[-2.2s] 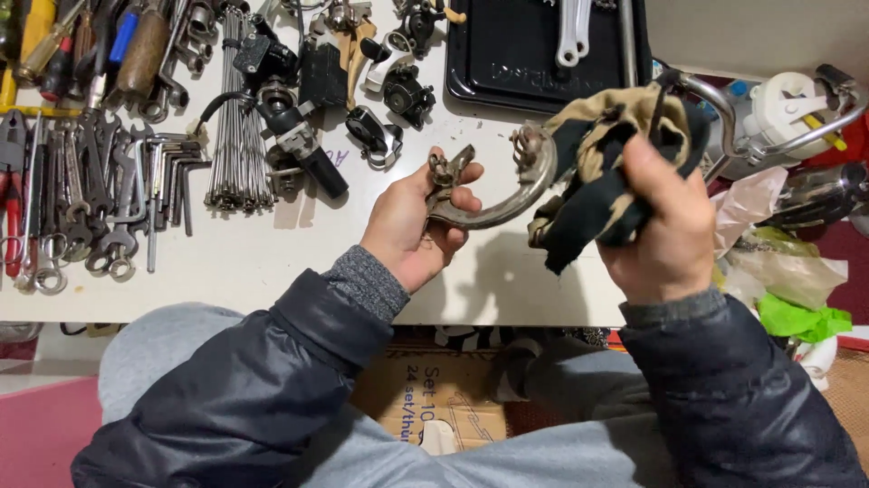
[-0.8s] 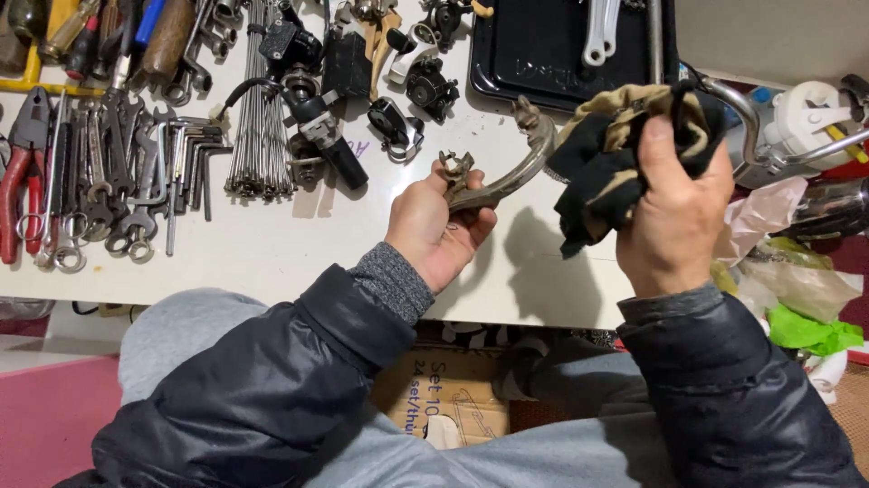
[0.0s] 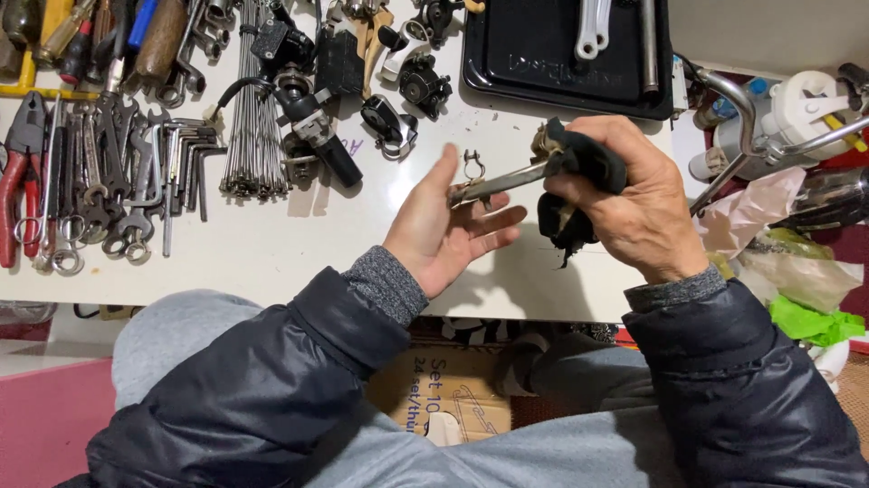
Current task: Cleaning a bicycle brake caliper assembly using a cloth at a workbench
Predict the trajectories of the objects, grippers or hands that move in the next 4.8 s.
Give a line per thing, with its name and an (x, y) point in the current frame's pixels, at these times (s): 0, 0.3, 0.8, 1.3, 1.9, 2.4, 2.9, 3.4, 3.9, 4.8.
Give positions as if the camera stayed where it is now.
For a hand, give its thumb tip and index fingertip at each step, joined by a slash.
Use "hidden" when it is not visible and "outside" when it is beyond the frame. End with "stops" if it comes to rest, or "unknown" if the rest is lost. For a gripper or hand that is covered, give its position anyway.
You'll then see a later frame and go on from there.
curved gray metal caliper part: (502, 180) (511, 181) (506, 194) (511, 183) (460, 143) (460, 123) (436, 118) (438, 121) (431, 117) (422, 113)
black and tan cloth: (577, 179) (578, 185) (545, 187) (539, 189) (548, 241) (443, 274) (420, 272) (612, 172) (542, 138) (509, 166)
left hand: (456, 147)/(488, 183) (469, 135)/(485, 139) (508, 157)/(500, 185) (500, 139)/(490, 196) (401, 96)/(440, 153) (398, 80)/(431, 102) (372, 77)/(404, 78) (382, 71)/(420, 123) (375, 68)/(410, 123) (364, 63)/(405, 120)
right hand: (549, 182)/(556, 143) (554, 176)/(560, 144) (536, 211)/(535, 147) (534, 179)/(538, 140) (532, 223)/(550, 191) (475, 296)/(449, 255) (426, 285)/(410, 243) (600, 160)/(636, 149) (536, 131)/(564, 113) (503, 174)/(521, 144)

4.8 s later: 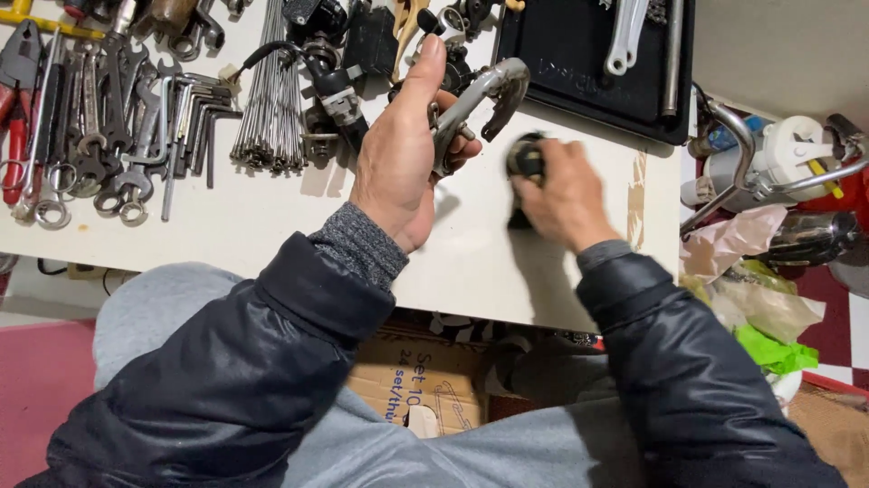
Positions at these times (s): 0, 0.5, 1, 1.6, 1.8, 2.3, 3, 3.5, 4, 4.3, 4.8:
curved gray metal caliper part: (478, 106) (482, 111) (477, 110) (508, 157) (509, 160) (510, 169) (512, 179) (505, 178) (525, 163) (513, 144) (502, 134)
black and tan cloth: (527, 169) (506, 251) (584, 148) (557, 132) (525, 155) (536, 154) (568, 142) (548, 150) (592, 148) (611, 153) (609, 148)
left hand: (432, 44)/(455, 110) (437, 45)/(462, 110) (419, 46)/(467, 92) (480, 88)/(491, 157) (479, 91)/(511, 121) (500, 102)/(523, 141) (491, 101)/(511, 168) (504, 109)/(521, 168) (492, 92)/(509, 170) (460, 68)/(491, 157) (439, 66)/(482, 156)
right hand: (521, 176)/(541, 149) (498, 251)/(502, 225) (586, 130)/(594, 94) (577, 112)/(567, 102) (530, 174)/(529, 133) (553, 145)/(549, 117) (589, 115)/(569, 112) (557, 145)/(561, 124) (601, 90)/(595, 113) (655, 111)/(581, 111) (618, 141)/(590, 109)

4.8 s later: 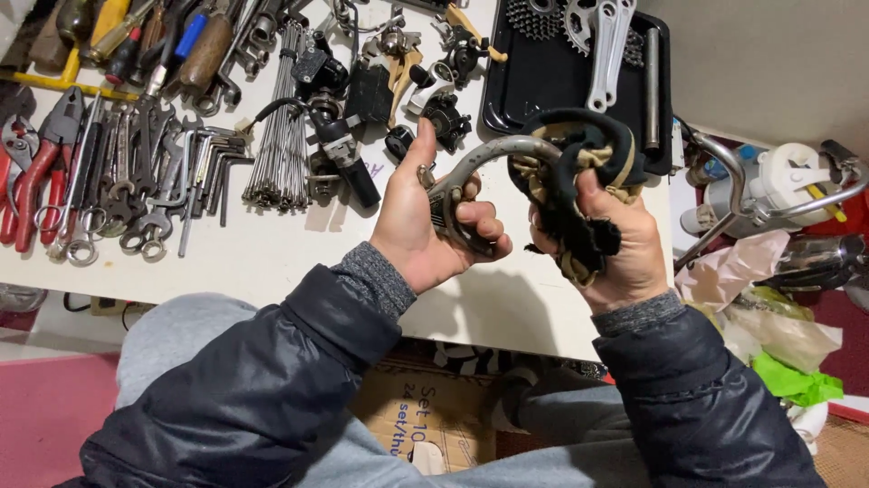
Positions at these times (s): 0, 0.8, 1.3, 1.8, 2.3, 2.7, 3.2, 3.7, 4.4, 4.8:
curved gray metal caliper part: (478, 174) (481, 202) (480, 214) (516, 165) (516, 206) (512, 244) (512, 242) (514, 247) (508, 254) (505, 253)
black and tan cloth: (577, 183) (542, 199) (560, 215) (581, 207) (578, 218) (583, 211) (624, 195) (581, 226) (573, 231) (572, 236)
left hand: (420, 117)/(461, 193) (460, 114)/(471, 205) (464, 119)/(512, 192) (506, 172)/(517, 197) (513, 174)/(502, 169) (538, 212)/(535, 203) (529, 200)/(520, 209) (539, 210)/(520, 213) stops
right hand: (582, 176)/(559, 149) (541, 207)/(548, 166) (540, 218)/(555, 171) (560, 209)/(600, 174) (570, 205)/(587, 186) (564, 207)/(587, 170) (625, 165)/(616, 156) (576, 211)/(590, 191) (571, 218)/(573, 192) (571, 224)/(575, 197)

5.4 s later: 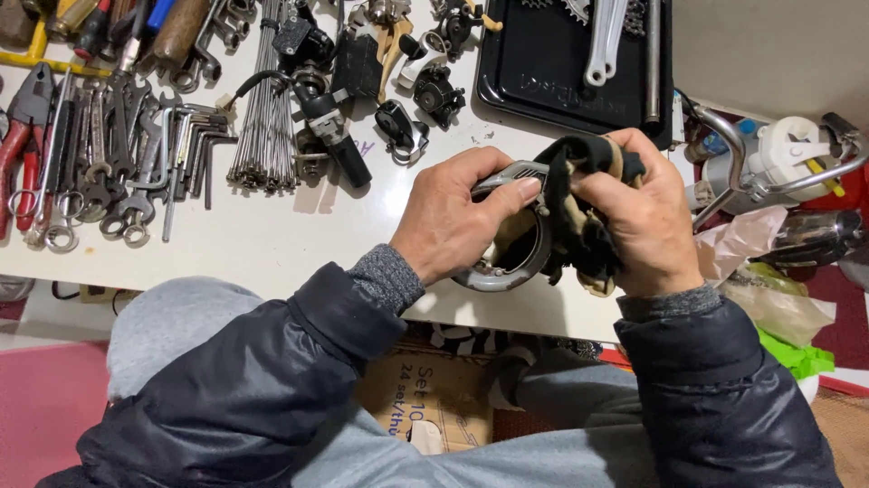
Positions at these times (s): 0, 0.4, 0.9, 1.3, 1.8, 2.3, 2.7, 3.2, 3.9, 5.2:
curved gray metal caliper part: (506, 225) (498, 232) (498, 223) (507, 225) (510, 216) (502, 214) (491, 216) (493, 224) (499, 237) (519, 245)
black and tan cloth: (584, 206) (570, 216) (602, 185) (575, 219) (599, 215) (598, 204) (589, 203) (605, 217) (562, 233) (570, 223)
left hand: (531, 182)/(523, 183) (524, 190)/(516, 190) (512, 171)/(510, 179) (533, 186)/(526, 181) (522, 177)/(517, 185) (502, 154)/(509, 177) (475, 175)/(484, 199) (494, 170)/(475, 210) (520, 188)/(515, 212) (519, 184)/(516, 195)
right hand: (571, 188)/(578, 156) (561, 201)/(567, 173) (614, 141)/(614, 128) (563, 176)/(564, 185) (597, 163)/(591, 152) (596, 173)/(602, 132) (621, 145)/(625, 124) (619, 164)/(623, 143) (571, 175)/(567, 162) (579, 178)/(587, 155)

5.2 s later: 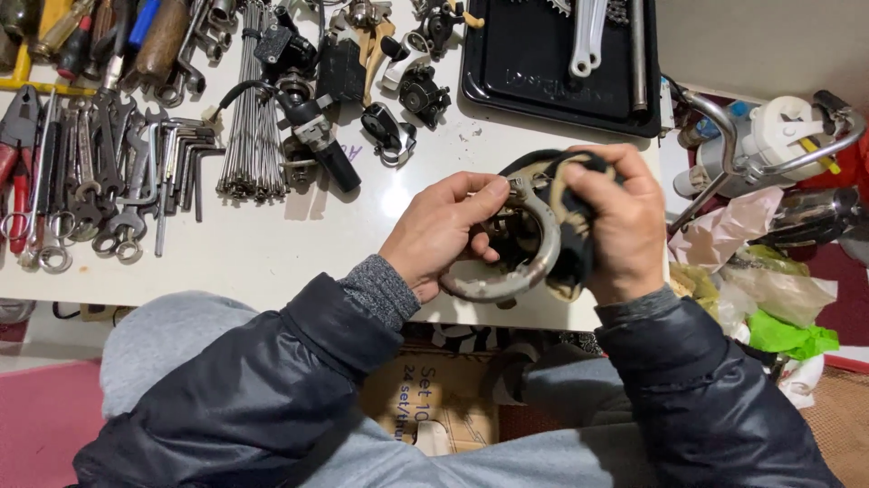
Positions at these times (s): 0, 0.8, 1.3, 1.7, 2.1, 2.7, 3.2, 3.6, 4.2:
curved gray metal caliper part: (509, 241) (476, 253) (482, 250) (484, 243) (486, 250) (485, 247) (492, 240) (488, 239) (517, 204)
black and tan cloth: (559, 217) (578, 230) (549, 257) (546, 247) (548, 257) (543, 251) (563, 261) (561, 261) (554, 259)
left hand: (505, 181)/(505, 191) (505, 207)/(498, 196) (503, 197)/(505, 178) (505, 194)/(504, 174) (510, 207)/(512, 187) (509, 201)/(512, 179) (513, 194)/(514, 171) (513, 192)/(513, 169) (527, 181)/(496, 128)
right hand: (565, 171)/(573, 148) (579, 187)/(574, 162) (534, 217)/(532, 195) (536, 197)/(543, 185) (536, 208)/(538, 190) (541, 201)/(547, 184) (546, 209)/(557, 186) (544, 206)/(553, 185) (542, 218)/(562, 185)

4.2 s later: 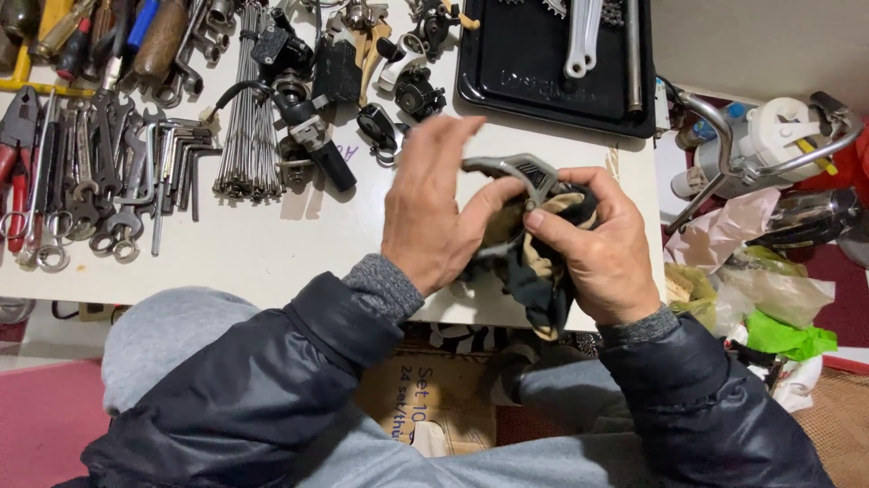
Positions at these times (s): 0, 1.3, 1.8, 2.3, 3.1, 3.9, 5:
curved gray metal caliper part: (505, 203) (473, 179) (461, 196) (456, 200) (455, 213) (458, 196) (504, 161)
black and tan cloth: (543, 258) (578, 214) (529, 253) (523, 254) (517, 251) (523, 245) (517, 257)
left hand: (514, 179)/(483, 127) (502, 205)/(472, 155) (496, 238)/(483, 184) (485, 237)/(478, 194) (481, 251)/(479, 228) (484, 236)/(480, 190) (499, 179)/(457, 107)
right hand: (530, 217)/(551, 184) (606, 162)/(615, 161) (516, 216)/(521, 200) (518, 211)/(527, 193) (498, 197)/(513, 197) (502, 192)/(517, 185) (544, 167)/(541, 161)

